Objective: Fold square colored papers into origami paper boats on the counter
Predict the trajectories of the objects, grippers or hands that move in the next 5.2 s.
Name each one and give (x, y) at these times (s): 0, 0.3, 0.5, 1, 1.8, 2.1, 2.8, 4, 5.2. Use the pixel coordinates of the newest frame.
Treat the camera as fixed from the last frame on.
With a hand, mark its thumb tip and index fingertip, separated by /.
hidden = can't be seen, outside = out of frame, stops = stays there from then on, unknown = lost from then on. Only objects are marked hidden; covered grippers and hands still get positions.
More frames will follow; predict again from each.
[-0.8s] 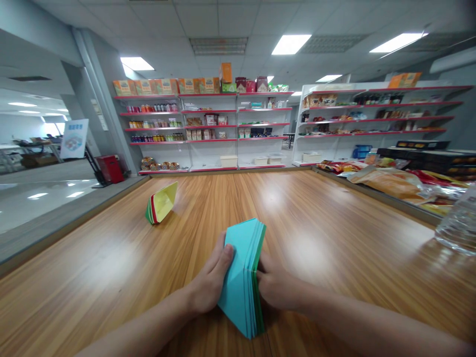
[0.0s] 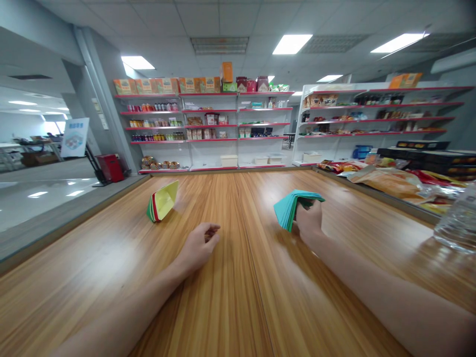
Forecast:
light blue paper boat: (270, 221) (276, 211) hidden hidden hidden hidden hidden hidden hidden
stack of blue and green paper boats: (282, 215) (287, 206) (283, 201) (287, 201) stops
stack of green, yellow and red paper boats: (155, 207) (155, 207) (155, 207) (159, 203) (207, 213) (210, 213) (245, 218) (214, 215) (187, 206)
yellow origami paper: (166, 199) (166, 199) (166, 199) (172, 202) (216, 211) (218, 209) (260, 216) (238, 221) (232, 233)
left hand: (220, 235)/(221, 230) (184, 218)/(187, 208) (175, 219)/(167, 206) (173, 222)/(165, 221) (211, 225)/(212, 212) (210, 230)/(213, 215) (231, 252)/(247, 239) (232, 251)/(242, 251) (216, 225)/(215, 212)

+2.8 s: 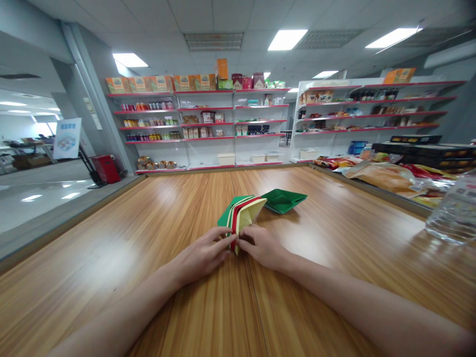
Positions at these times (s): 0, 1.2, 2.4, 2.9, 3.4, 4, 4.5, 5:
stack of green, yellow and red paper boats: (235, 216) (204, 214) (178, 205) (172, 208) stops
yellow origami paper: (248, 214) (228, 220) (220, 233) (215, 253) (219, 264) stops
left hand: (224, 251)/(240, 237) (225, 250)/(235, 250) (209, 224)/(208, 212) (217, 229)/(225, 233) (231, 254)/(238, 233) (222, 242)/(235, 235) (221, 240)/(238, 235) (219, 240)/(233, 248)
right hand: (238, 240)/(240, 246) (243, 241)/(246, 246) (239, 254)/(238, 255) (236, 260)/(226, 253) (238, 252)/(228, 248) (244, 233)/(236, 230) (245, 234)/(241, 238) (246, 235)/(238, 238)

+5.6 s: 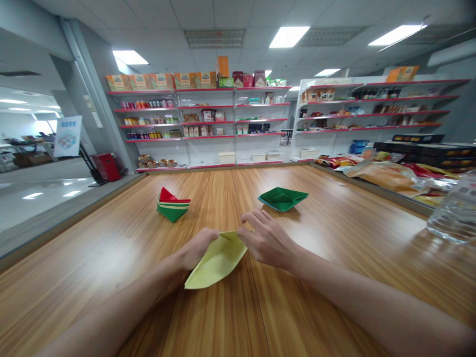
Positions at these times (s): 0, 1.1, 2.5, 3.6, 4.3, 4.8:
yellow origami paper: (219, 259) (218, 255) (223, 245) (227, 257) (231, 264) (234, 257)
left hand: (223, 250)/(218, 255) (218, 234)/(224, 250) (214, 229)/(227, 222) (229, 236)/(230, 218) (234, 249)/(232, 218) (229, 241)/(237, 232)
right hand: (249, 235)/(244, 237) (257, 227)/(248, 232) (249, 249)/(238, 250) (247, 226)/(243, 234) (252, 225)/(255, 236) (255, 220)/(254, 225)

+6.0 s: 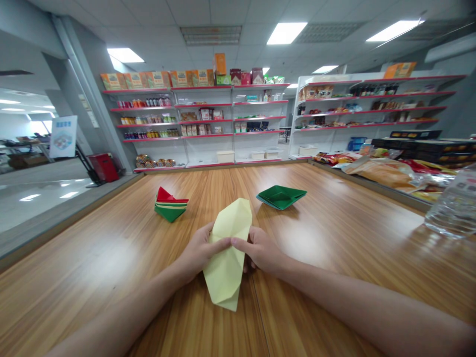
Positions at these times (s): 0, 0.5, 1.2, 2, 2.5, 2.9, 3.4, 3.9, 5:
yellow origami paper: (228, 253) (227, 252) (232, 273) (228, 254) (229, 241) (223, 237) (211, 236) (217, 250) (234, 244)
left hand: (234, 238)/(233, 230) (231, 237)/(233, 224) (221, 229)/(239, 235) (207, 218)/(208, 216) (216, 235)/(222, 226) (215, 233)/(217, 222) (216, 233)/(222, 225) (205, 221)/(202, 209) (212, 232)/(211, 232)
right hand: (230, 239)/(232, 248) (232, 235)/(232, 243) (239, 240)/(230, 235) (241, 230)/(240, 231) (246, 225)/(244, 223) (262, 212)/(243, 216) (230, 276)/(213, 236) (228, 294)/(213, 261) unknown

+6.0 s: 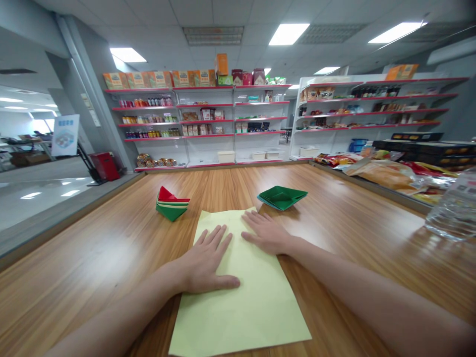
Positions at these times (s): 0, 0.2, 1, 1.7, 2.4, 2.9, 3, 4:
stack of blue and green paper boats: (282, 197) (289, 195) (293, 192) stops
yellow origami paper: (238, 275) (238, 275) (238, 275) (237, 270) (236, 261) (227, 252) (224, 252) (225, 258)
right hand: (245, 236)/(244, 216) (261, 216)/(267, 206) (244, 235)/(242, 217) (253, 224)/(255, 213) (252, 226)/(247, 212) (249, 232)/(245, 231) (248, 241)/(238, 238) (226, 271)/(222, 234)

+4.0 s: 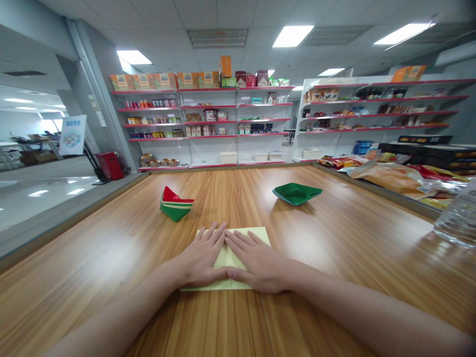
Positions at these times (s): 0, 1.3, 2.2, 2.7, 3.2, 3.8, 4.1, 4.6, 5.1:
yellow origami paper: (228, 259) (236, 257) (247, 236) (241, 250) (242, 242) (243, 252) (241, 253) (246, 252) (242, 255)
left hand: (233, 270)/(231, 231) (234, 275)/(236, 234) (228, 241)/(220, 216) (240, 242)/(241, 221) (240, 268)/(238, 236) (242, 268)/(237, 235) (226, 256)/(234, 238) (227, 277)/(234, 232) (227, 275)/(227, 223)
right hand: (230, 272)/(225, 235) (254, 233)/(254, 226) (257, 220)/(256, 213) (246, 235)/(249, 211) (228, 300)/(214, 250) (252, 233)/(252, 216) (252, 233)/(252, 217) (254, 229)/(252, 220) (240, 269)/(225, 240)

